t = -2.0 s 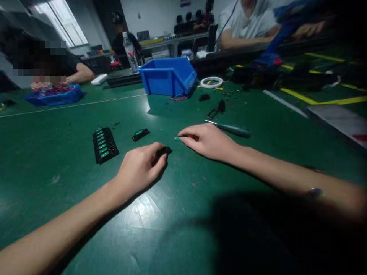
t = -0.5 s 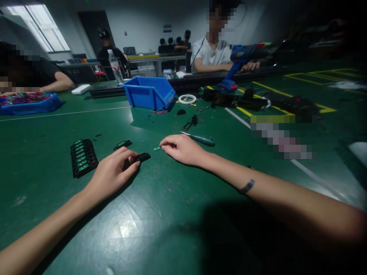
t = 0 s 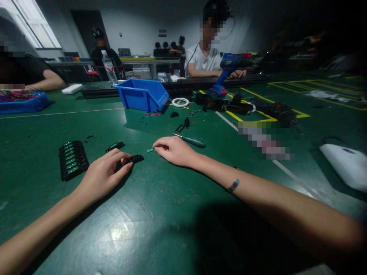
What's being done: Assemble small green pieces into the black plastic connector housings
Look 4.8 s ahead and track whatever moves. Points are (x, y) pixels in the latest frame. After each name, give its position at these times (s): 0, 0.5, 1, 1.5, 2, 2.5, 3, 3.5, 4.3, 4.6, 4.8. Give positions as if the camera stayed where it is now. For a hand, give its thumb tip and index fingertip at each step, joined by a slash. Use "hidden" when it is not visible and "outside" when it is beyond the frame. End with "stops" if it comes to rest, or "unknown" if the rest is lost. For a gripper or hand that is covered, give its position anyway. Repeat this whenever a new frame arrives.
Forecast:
right hand: (157, 149)/(153, 150) (157, 149)/(153, 150) (157, 149)/(153, 151) (157, 149)/(153, 151) (157, 149)/(153, 151) (157, 149)/(153, 151) (157, 149)/(153, 151) (157, 149)/(153, 151) (158, 148)/(153, 148) (159, 143)/(154, 143) (161, 145)/(157, 140)

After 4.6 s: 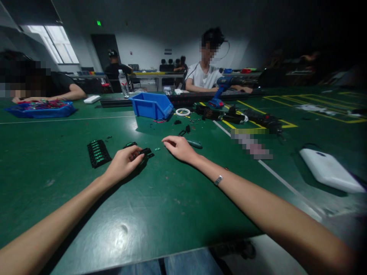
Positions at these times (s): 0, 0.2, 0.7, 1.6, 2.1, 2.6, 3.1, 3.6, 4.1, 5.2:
black plastic connector housing: (144, 152) (147, 150) (160, 151) (159, 153) (159, 154) (159, 154) stops
left hand: (144, 157)/(143, 153) (147, 154)/(146, 153) (158, 149)/(156, 156) (157, 147)/(156, 161) (157, 147)/(156, 159) (158, 147)/(156, 156) (159, 150)/(159, 154) (159, 150)/(159, 154) (159, 150)/(159, 155) (160, 154)/(159, 148)
right hand: (165, 143)/(160, 143) (167, 144)/(163, 140) (161, 156)/(157, 151) (163, 154)/(164, 160) (164, 153)/(168, 163) (162, 156)/(166, 162) (163, 154)/(169, 163) (165, 152)/(170, 164) (166, 149)/(171, 164) (164, 156)/(161, 152)

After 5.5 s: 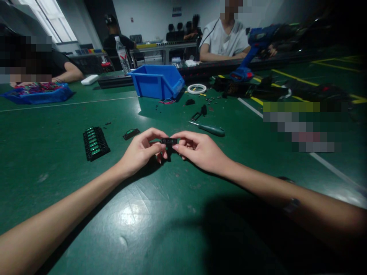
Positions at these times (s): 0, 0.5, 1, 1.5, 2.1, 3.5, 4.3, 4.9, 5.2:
black plastic connector housing: (169, 141) (169, 143) (169, 143) (171, 144) (176, 147) (175, 147) (175, 147) stops
left hand: (168, 146)/(167, 139) (167, 148)/(166, 142) (167, 148)/(168, 141) (172, 150)/(172, 142) (172, 150)/(173, 145) stops
right hand: (174, 148)/(170, 141) (174, 148)/(169, 142) (174, 149)/(169, 144) (175, 150)/(169, 151) (177, 152)/(167, 152) (177, 152)/(169, 154) (177, 152)/(169, 154) (177, 153)/(170, 156) (176, 152)/(169, 153)

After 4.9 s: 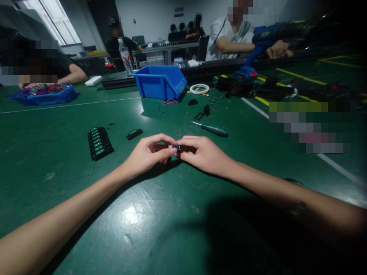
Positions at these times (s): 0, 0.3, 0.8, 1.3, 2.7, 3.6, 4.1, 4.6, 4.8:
black plastic connector housing: (177, 147) (175, 146) (175, 143) (175, 143) (172, 148) (170, 147) (153, 132) (160, 134) (161, 134)
left hand: (177, 151)/(177, 147) (177, 150)/(176, 146) (175, 148)/(174, 144) (174, 148)/(174, 146) (173, 153)/(174, 154) (174, 150)/(176, 148) (162, 134)/(162, 137) (165, 138)/(167, 137) (166, 138)/(167, 139)
right hand: (180, 153)/(173, 156) (179, 152)/(172, 153) (177, 148)/(174, 146) (177, 148)/(174, 145) (177, 154)/(167, 145) (178, 156)/(168, 148) (181, 142)/(175, 137) (170, 144)/(167, 142) (173, 143)/(170, 146)

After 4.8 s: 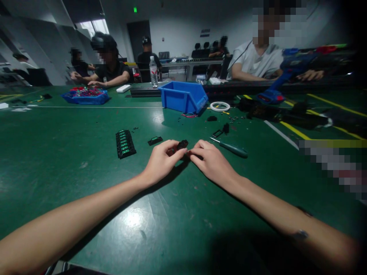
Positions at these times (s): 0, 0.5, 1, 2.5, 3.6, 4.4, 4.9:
black plastic connector housing: (181, 145) (184, 146) (186, 149) (186, 152) (184, 149) stops
right hand: (190, 155)/(187, 157) (195, 147)/(194, 151) (197, 147)/(193, 143) (195, 150)/(191, 150) stops

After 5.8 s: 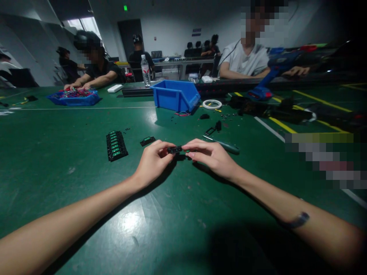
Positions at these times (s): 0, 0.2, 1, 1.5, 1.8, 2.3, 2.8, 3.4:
black plastic connector housing: (175, 150) (175, 150) (175, 146) (171, 146) (171, 143) (178, 148) (181, 151) (181, 155)
left hand: (175, 152)/(178, 149) (175, 153)/(177, 150) (179, 154)/(178, 155) (177, 151)/(176, 148) (179, 147)/(176, 155) (179, 154)/(181, 153) (179, 155)/(182, 154) (179, 159)/(183, 156)

